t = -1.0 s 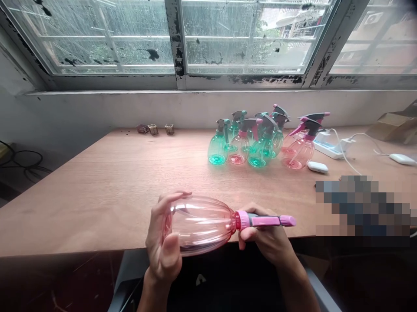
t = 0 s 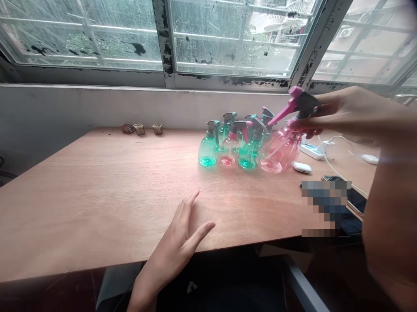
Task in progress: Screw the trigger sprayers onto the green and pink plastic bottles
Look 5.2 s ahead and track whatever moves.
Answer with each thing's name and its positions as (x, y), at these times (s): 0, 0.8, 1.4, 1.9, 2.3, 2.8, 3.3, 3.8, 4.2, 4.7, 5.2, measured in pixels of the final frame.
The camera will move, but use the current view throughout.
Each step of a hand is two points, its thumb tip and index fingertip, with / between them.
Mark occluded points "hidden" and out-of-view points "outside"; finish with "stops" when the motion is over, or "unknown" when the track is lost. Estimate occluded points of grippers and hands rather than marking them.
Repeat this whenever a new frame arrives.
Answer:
pink plastic bottle: (279, 151) (269, 164) (263, 162) (275, 161) stops
pink and grey trigger sprayer: (300, 104) (279, 143) (274, 137) (287, 136) stops
left hand: (210, 221)/(201, 190) (202, 217)/(197, 188) (208, 232)/(209, 197) (229, 236)/(225, 203) (190, 214)/(187, 190) (172, 205)/(173, 188) (167, 213)/(166, 195) (162, 216)/(159, 199) (163, 216)/(162, 201) (171, 222)/(168, 208) unknown
right hand: (308, 119)/(300, 117) (278, 148)/(281, 145) (264, 143)/(272, 147) (278, 147)/(289, 147) unknown

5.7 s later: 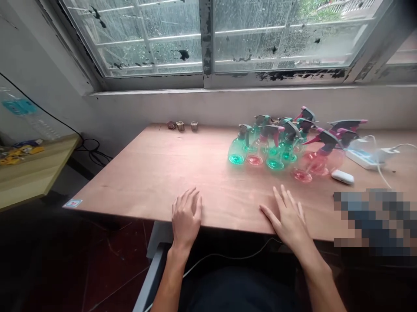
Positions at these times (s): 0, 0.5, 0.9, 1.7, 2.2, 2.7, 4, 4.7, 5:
green plastic bottle: (238, 152) (238, 152) (238, 152) (238, 152) (238, 152) (234, 152) (223, 196) (224, 192) (209, 179)
teal and grey trigger sprayer: (244, 131) (244, 131) (244, 131) (244, 131) (244, 131) (241, 130) (259, 189) (269, 197) (284, 189)
left hand: (198, 199)/(200, 192) (200, 194)/(199, 177) (205, 195)/(205, 181) (209, 195)/(206, 181) (211, 195)/(208, 182) (211, 195)/(207, 182) (215, 191)/(219, 184) (213, 185)/(219, 184) (209, 187)/(199, 175)
right hand: (263, 205)/(271, 191) (259, 203)/(253, 190) (252, 197)/(252, 183) (252, 196)/(253, 184) (252, 196)/(252, 185) (234, 123)/(240, 125) (278, 190)/(267, 180) (273, 202)/(275, 211) (286, 196)/(283, 196)

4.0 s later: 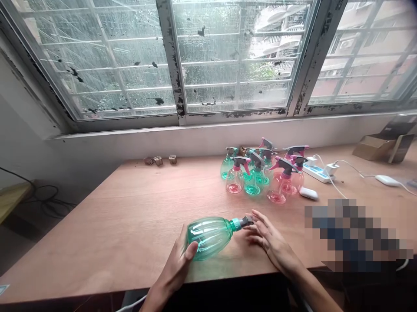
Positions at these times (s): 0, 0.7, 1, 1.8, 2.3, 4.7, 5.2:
green plastic bottle: (210, 237) (209, 233) (193, 220) (167, 215) (164, 214) stops
teal and grey trigger sprayer: (244, 223) (253, 232) (265, 220) (263, 233) stops
pink plastic bottle: hidden hidden hidden (234, 182) (224, 236) (241, 216) (226, 229)
pink and grey trigger sprayer: hidden hidden hidden (241, 162) (256, 239) (272, 227) (255, 230)
left hand: (197, 237)/(203, 225) (194, 230)/(202, 224) (192, 232)/(180, 217) (174, 226)/(151, 214) (221, 251)/(208, 226) unknown
right hand: (260, 222)/(249, 211) (258, 237)/(262, 247) (270, 226)/(267, 226) (237, 162)/(237, 158) (255, 223)/(254, 233) (274, 218)/(271, 219) (249, 221)/(249, 224)

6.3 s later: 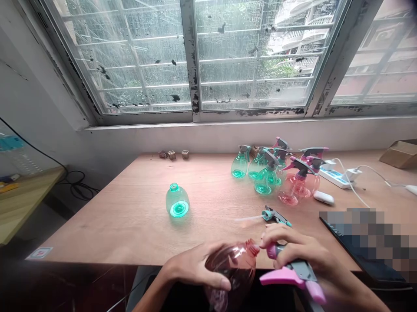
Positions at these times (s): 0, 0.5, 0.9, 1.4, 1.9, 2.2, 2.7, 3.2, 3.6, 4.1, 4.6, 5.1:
pink plastic bottle: (294, 190) (294, 190) (294, 190) (294, 187) (244, 208) (249, 232) (238, 215) (215, 204) (205, 200) (204, 191) (201, 188) (201, 188)
pink and grey trigger sprayer: (301, 167) (301, 167) (301, 167) (299, 165) (281, 191) (274, 205) (277, 203) (311, 239) (276, 190) (265, 207) stops
pink plastic bottle: (231, 270) (170, 230) (171, 208) stops
pink and grey trigger sprayer: (293, 270) (306, 227) (298, 239) stops
green plastic bottle: (264, 182) (264, 182) (264, 182) (264, 182) (264, 182) (264, 182) (264, 182) (264, 182) (264, 182) (264, 182) (253, 183) (248, 224)
teal and grey trigger sprayer: (270, 159) (270, 159) (270, 159) (270, 159) (270, 159) (270, 159) (270, 159) (270, 159) (270, 159) (270, 159) (268, 167) (276, 199)
left hand: (235, 301)/(242, 249) (172, 238)/(173, 214) (177, 214)/(162, 194) (225, 225)/(225, 204) (263, 232)/(246, 202) (257, 253)/(254, 211) (245, 240)/(243, 199) unknown
right hand: (281, 274)/(277, 282) (309, 233)/(301, 222) (294, 246)/(289, 222) (291, 164)/(297, 164) (272, 189)/(276, 199) (269, 214)/(269, 219) (286, 211)/(265, 189) (322, 241)/(331, 257) (277, 194)/(274, 193) (277, 162)/(282, 159) (267, 179)/(268, 180) (262, 209)/(282, 217)

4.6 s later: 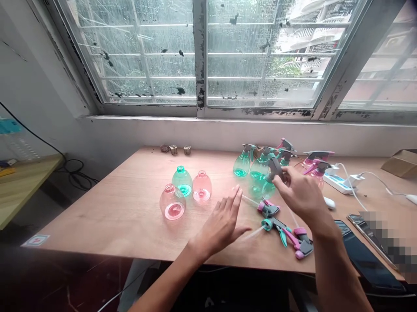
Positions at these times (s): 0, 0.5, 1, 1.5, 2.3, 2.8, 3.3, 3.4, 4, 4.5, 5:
green plastic bottle: (261, 183) (255, 224) (223, 217) (204, 213) (204, 210) (204, 210) (204, 210) (204, 210) (204, 210) (198, 189) (198, 191)
teal and grey trigger sprayer: (275, 167) (286, 200) (388, 275) (287, 195) (289, 208) stops
green plastic bottle: (258, 166) (258, 166) (258, 166) (258, 166) (258, 166) (258, 166) (258, 166) (258, 166) (260, 175) (253, 194) (230, 208)
teal and grey trigger sprayer: hidden (269, 152) (269, 152) (269, 152) (269, 152) (269, 152) (269, 152) (269, 152) (276, 157) (295, 178) (261, 200)
left hand: (253, 229)/(246, 191) (256, 235)/(256, 201) unknown
right hand: (272, 179)/(272, 181) (268, 210)/(288, 219) (404, 287)/(348, 287) (282, 198)/(286, 204) (286, 206)/(282, 198) (286, 205)/(281, 200) (265, 154)/(266, 147) (258, 150)/(259, 143) (267, 157)/(268, 152) (290, 178)/(283, 166) (249, 193)/(249, 197)

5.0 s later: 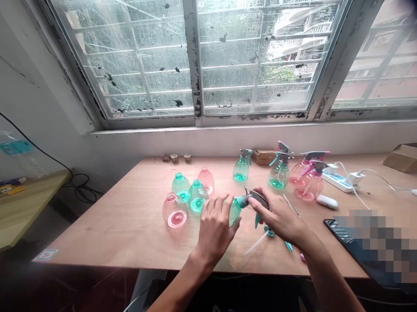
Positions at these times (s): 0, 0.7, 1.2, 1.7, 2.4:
green plastic bottle: (231, 212) (237, 248) (223, 259) (205, 215) (201, 220)
teal and grey trigger sprayer: (255, 203) (251, 203) (320, 241) (265, 202) (257, 203)
left hand: (239, 216)/(237, 195) (258, 261)/(254, 216) (233, 264)/(240, 231) (206, 217)/(207, 191) (216, 218)/(229, 195)
right hand: (247, 197)/(249, 201) (262, 232)/(247, 202) (304, 233)/(291, 223) (267, 200)/(259, 200) (273, 155)/(273, 155)

